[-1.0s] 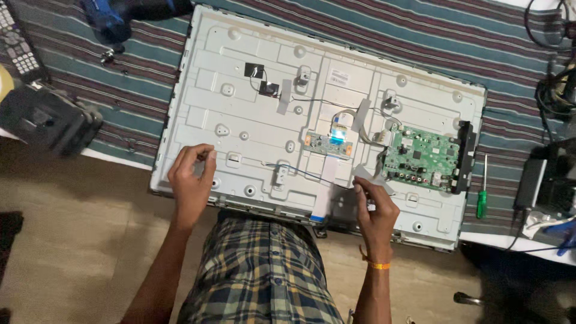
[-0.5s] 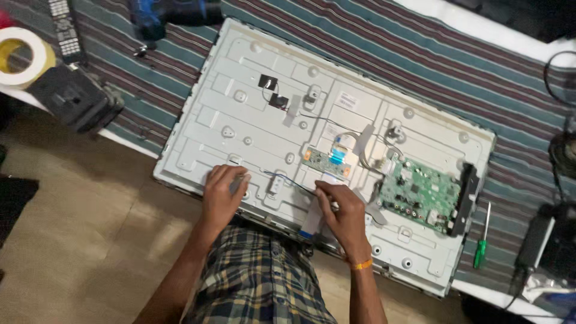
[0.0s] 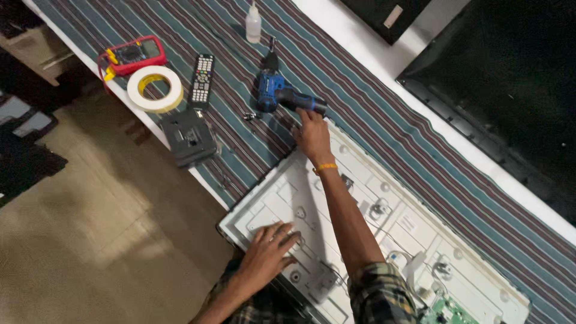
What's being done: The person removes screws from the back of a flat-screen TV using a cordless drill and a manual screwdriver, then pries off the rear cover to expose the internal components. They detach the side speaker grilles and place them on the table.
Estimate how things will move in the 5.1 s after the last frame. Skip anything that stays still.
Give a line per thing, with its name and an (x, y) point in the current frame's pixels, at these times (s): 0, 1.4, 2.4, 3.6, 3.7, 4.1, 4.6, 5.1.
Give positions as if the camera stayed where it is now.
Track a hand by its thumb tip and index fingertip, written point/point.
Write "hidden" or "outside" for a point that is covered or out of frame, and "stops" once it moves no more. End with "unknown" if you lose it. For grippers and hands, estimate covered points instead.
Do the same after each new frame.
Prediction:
blue and black cordless drill: (274, 90) outside outside (448, 305) (447, 308) outside outside outside
left hand: (294, 259)/(296, 236) (357, 300)/(365, 304) (362, 293)/(374, 297) (363, 310)/(367, 317) (363, 301)/(369, 308) (363, 273)/(370, 287) (376, 307)/(385, 309) (379, 309)/(386, 314)
right hand: (293, 127)/(298, 106) outside outside outside/(449, 311) outside/(445, 310) outside outside outside

